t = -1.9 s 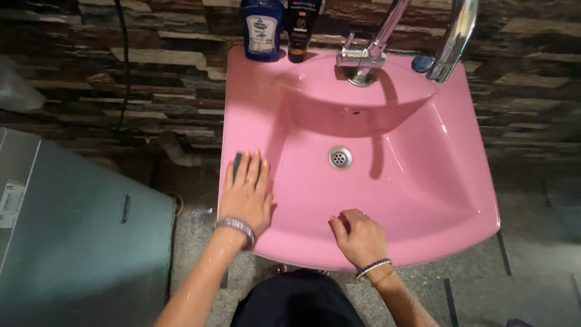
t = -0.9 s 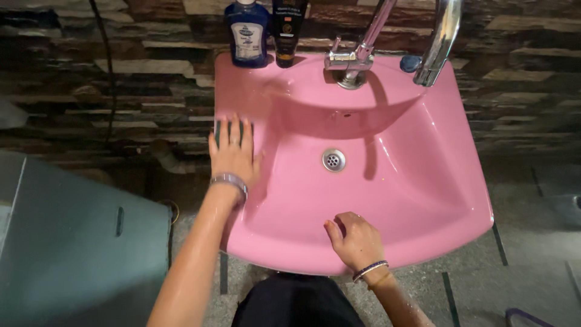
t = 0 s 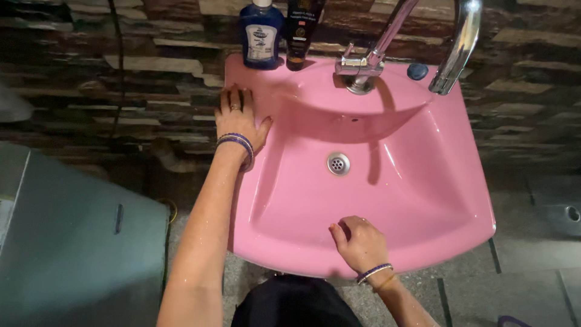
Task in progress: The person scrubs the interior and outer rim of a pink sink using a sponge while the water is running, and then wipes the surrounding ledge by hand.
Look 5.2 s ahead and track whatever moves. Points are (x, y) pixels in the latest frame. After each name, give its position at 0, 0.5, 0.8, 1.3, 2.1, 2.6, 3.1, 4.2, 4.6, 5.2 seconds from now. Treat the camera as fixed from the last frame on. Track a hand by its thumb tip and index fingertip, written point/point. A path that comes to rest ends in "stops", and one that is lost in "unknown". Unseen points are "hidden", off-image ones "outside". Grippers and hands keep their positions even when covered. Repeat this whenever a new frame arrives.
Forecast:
dark green scouring sponge: (236, 100) (232, 189) (233, 127) (243, 127) (374, 120) (330, 122) (326, 121) (375, 123) (366, 108) (393, 193)
left hand: (270, 121)/(245, 89) (256, 214)/(245, 177) (256, 148)/(245, 116) (255, 133)/(248, 116) (274, 175)/(244, 138) (262, 182)/(203, 162) (259, 178)/(205, 163) stops
right hand: (333, 226)/(342, 227) (333, 226)/(342, 230) (332, 229)/(341, 232) (331, 227)/(338, 227) (378, 140)/(372, 122) (347, 137)/(330, 126) (333, 144)/(324, 124) (373, 163)/(371, 131) (368, 111)/(374, 96) (396, 198)/(391, 188)

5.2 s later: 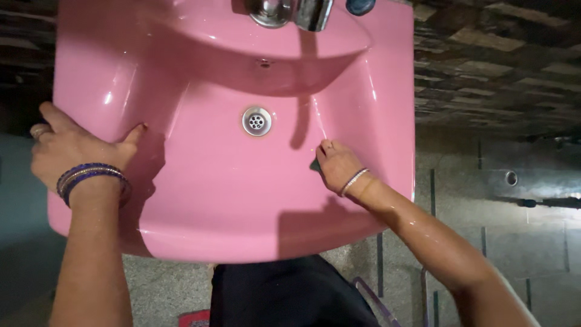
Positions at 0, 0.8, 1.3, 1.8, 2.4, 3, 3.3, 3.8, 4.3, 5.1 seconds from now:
dark green scouring sponge: (320, 163) (319, 159) (319, 150) (319, 168) (322, 165) (320, 153) (317, 160) (313, 165) (311, 159) (307, 166)
right hand: (322, 170)/(319, 157) (321, 167)/(317, 157) (318, 166)/(314, 151) (320, 174)/(316, 168) (323, 171)/(318, 161) (315, 171)/(316, 166) (322, 168)/(316, 157) (311, 167)/(309, 153) (310, 164)/(312, 158) (310, 169)/(306, 156)

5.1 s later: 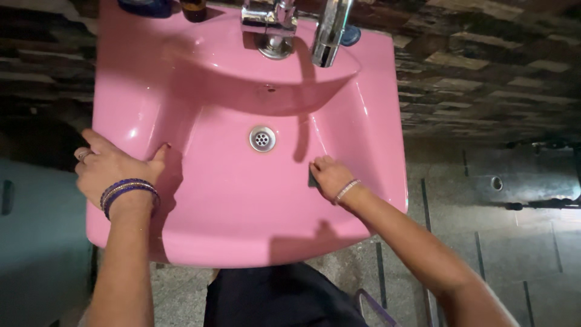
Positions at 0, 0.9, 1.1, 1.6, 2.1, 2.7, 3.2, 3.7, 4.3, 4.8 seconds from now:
dark green scouring sponge: (317, 174) (336, 176) (329, 160) (333, 163) (331, 154) (336, 160) (334, 172) (317, 127) (325, 162) (325, 196)
left hand: (165, 152)/(80, 135) (169, 152)/(87, 134) (170, 151)/(87, 134) (173, 150)/(86, 131) (174, 152)/(95, 141) stops
right hand: (320, 177)/(315, 166) (331, 197)/(335, 194) (323, 185)/(324, 170) (322, 190)/(324, 180) (310, 172)/(318, 155) (319, 182)/(318, 171) (312, 182)/(311, 178) (315, 158)/(312, 133) (330, 184)/(320, 165) (322, 208)/(327, 205)

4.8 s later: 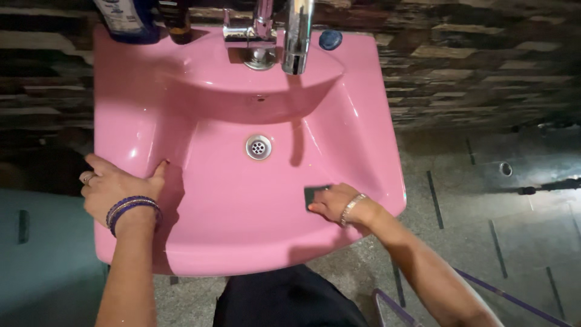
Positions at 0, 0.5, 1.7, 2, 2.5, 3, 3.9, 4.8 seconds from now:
dark green scouring sponge: (318, 196) (294, 141) (335, 184) (383, 155) (382, 147) (356, 77) (342, 85) (365, 140)
left hand: (166, 168)/(88, 163) (163, 166)/(82, 159) (162, 164)/(86, 162) (162, 164)/(87, 162) (161, 165)/(82, 163) (158, 165)/(81, 166) (158, 170)/(88, 176) (154, 166)/(87, 170)
right hand: (315, 208)/(321, 205) (299, 173)/(285, 139) (340, 188)/(336, 187) (380, 178)/(372, 160) (362, 161)/(367, 132) (330, 103)/(354, 60) (329, 93)/(347, 65) (353, 145)/(371, 117)

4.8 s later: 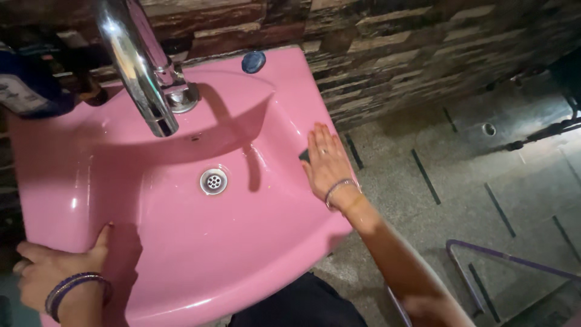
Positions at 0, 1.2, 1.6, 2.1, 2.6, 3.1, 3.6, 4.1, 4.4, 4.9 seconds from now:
dark green scouring sponge: (314, 155) (321, 164) (296, 95) (302, 130) (331, 157) (297, 96) (328, 169) (297, 138) (277, 105) (334, 186)
left hand: (108, 235)/(32, 261) (102, 232)/(30, 264) (105, 234)/(15, 259) (106, 229)/(28, 256) (107, 229)/(29, 253) (106, 235)/(30, 262) (103, 231)/(48, 254) (100, 240)/(40, 266) (104, 235)/(25, 262) (101, 224)/(50, 241)
right hand: (304, 163)/(314, 132) (309, 170)/(320, 140) (283, 101)/(295, 76) (288, 136)/(299, 108) (312, 161)/(336, 135) (271, 123)/(301, 77) (305, 182)/(321, 147) (284, 146)/(295, 115) (262, 114)/(274, 82) (321, 193)/(331, 162)

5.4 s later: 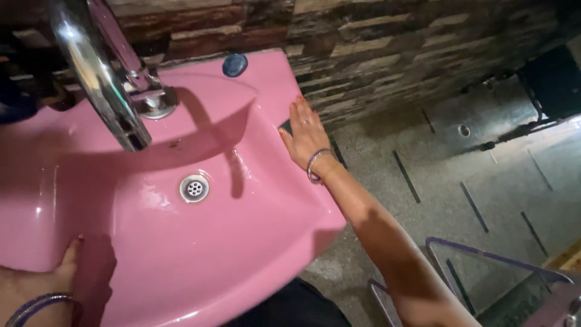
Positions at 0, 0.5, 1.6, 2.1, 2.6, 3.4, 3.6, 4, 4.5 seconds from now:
dark green scouring sponge: (295, 125) (286, 96) (297, 99) (289, 124) (314, 177) (272, 123) (299, 157) (318, 174) (289, 99)
left hand: (80, 242)/(48, 241) (81, 249)/outside (77, 251)/outside (78, 243)/outside (78, 248)/outside (81, 247)/outside (80, 245)/outside (78, 246)/(5, 281) (81, 250)/(1, 287)
right hand: (281, 132)/(295, 104) (273, 100)/(287, 73) (282, 101)/(299, 80) (277, 132)/(288, 100) (300, 188)/(311, 154) (259, 133)/(269, 99) (285, 166)/(295, 132) (303, 187)/(316, 153) (273, 102)/(289, 78)

